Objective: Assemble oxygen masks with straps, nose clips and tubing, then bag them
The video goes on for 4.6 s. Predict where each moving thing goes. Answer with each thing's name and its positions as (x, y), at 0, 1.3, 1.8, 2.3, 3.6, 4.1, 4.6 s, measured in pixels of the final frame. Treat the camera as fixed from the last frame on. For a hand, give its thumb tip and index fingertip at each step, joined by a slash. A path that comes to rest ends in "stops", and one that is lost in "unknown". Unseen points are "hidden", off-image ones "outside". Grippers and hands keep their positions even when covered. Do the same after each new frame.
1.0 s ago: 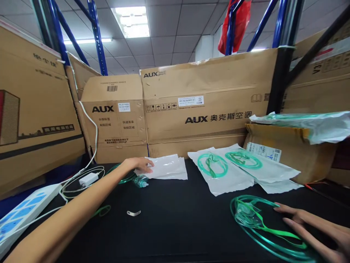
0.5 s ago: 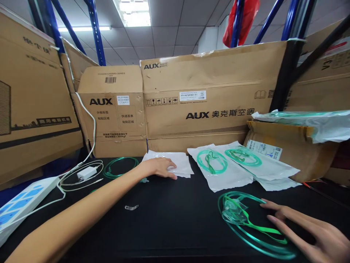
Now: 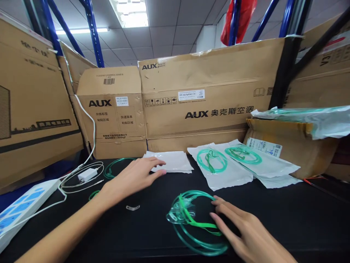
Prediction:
coiled green tubing: (201, 222) (178, 213) (180, 219) (181, 223) (181, 224) (161, 225) (121, 167)
clear green oxygen mask: (180, 213) (164, 210) (171, 217) (168, 208) hidden hidden (224, 209)
green elastic strap: (196, 222) (175, 215) (180, 226) (173, 210) hidden hidden (218, 213)
left hand: (166, 172)/(167, 166) (163, 211)/(163, 199) (174, 215)/(178, 222) (162, 198)/(167, 192) (196, 251)/(196, 257) (161, 185)/(151, 208) (130, 157)/(128, 153)
right hand: (214, 212)/(207, 207) (179, 196)/(172, 194) (190, 208)/(179, 209) (183, 209)/(175, 187) unknown

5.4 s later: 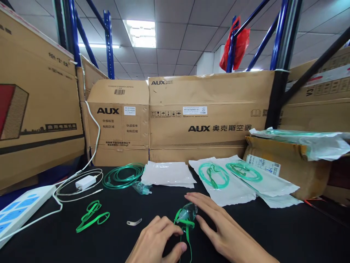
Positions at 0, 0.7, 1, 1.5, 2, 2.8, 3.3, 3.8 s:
clear green oxygen mask: (187, 216) (191, 232) (192, 234) (220, 234) (236, 214) (208, 228) (186, 227) (189, 237)
green elastic strap: (185, 224) (185, 232) (187, 231) (186, 235) (179, 226) (104, 207) stops
metal nose clip: hidden hidden hidden hidden hidden hidden (183, 210) (178, 228)
left hand: (175, 242)/(181, 236) (186, 246)/(182, 235) (187, 247)/(185, 251) (175, 234)/(177, 247) (159, 230)/(153, 250) (100, 191)/(104, 185) (173, 230)/(177, 214) (182, 235)/(175, 240)
right hand: (197, 216)/(186, 197) (196, 237)/(187, 219) (195, 256)/(186, 221) (208, 236)/(201, 225) (222, 206)/(223, 208) (199, 230)/(196, 214) (201, 253)/(179, 233) unknown

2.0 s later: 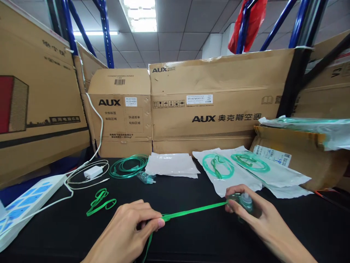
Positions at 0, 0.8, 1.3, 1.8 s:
clear green oxygen mask: (242, 204) (213, 216) (190, 215) (193, 224)
green elastic strap: (183, 213) (111, 195) stops
metal nose clip: hidden hidden (187, 199) (182, 215)
left hand: (163, 216)/(158, 234) (107, 181)/(110, 175) (177, 217)/(181, 202) (187, 222)/(179, 226)
right hand: (227, 196)/(229, 198) (203, 218)/(200, 203) (205, 238)/(183, 220) unknown

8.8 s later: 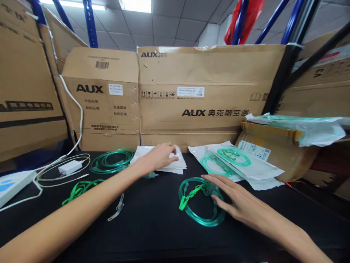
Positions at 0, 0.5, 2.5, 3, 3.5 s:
coiled green tubing: (202, 201) (195, 217) (138, 149) (116, 159) (114, 161)
clear green oxygen mask: (211, 190) (215, 208) hidden hidden (209, 221)
green elastic strap: (190, 197) (183, 200) hidden hidden (197, 193)
left hand: (178, 159)/(176, 155) (178, 238)/(183, 235) (113, 140)/(113, 162) (113, 170)/(118, 162) (104, 171)/(109, 162)
right hand: (212, 195)/(201, 177) (218, 219)/(207, 190) unknown

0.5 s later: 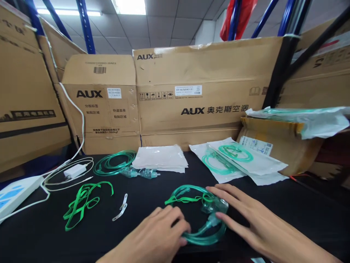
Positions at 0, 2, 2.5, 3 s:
coiled green tubing: (197, 215) (137, 151) (119, 162) (116, 163)
clear green oxygen mask: (215, 205) hidden hidden (209, 217)
green elastic strap: (185, 199) hidden hidden (197, 191)
left hand: (182, 236)/(186, 233) (112, 143)/(114, 164) (116, 172)/(120, 164) (107, 173)/(112, 164)

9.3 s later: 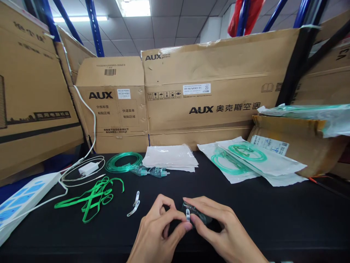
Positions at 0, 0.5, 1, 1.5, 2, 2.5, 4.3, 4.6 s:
clear green oxygen mask: (197, 214) (197, 217) (196, 219) (194, 212) (194, 204) (182, 191) (174, 175) (174, 175)
metal nose clip: (188, 215) (188, 216) (188, 217) (190, 220) (167, 214) (131, 201) (136, 195) hidden
left hand: (185, 219)/(186, 224) (186, 220)/(186, 225) (184, 220)/(185, 225) (182, 218)/(185, 222) (160, 210)/(164, 214) (136, 202)/(140, 195) unknown
right hand: (189, 215)/(179, 201) (190, 216)/(176, 205) (191, 218)/(175, 211) (192, 214)/(181, 198) (194, 206)/(187, 192) (188, 197)/(178, 186) (253, 154)/(249, 152) (251, 146)/(251, 141)

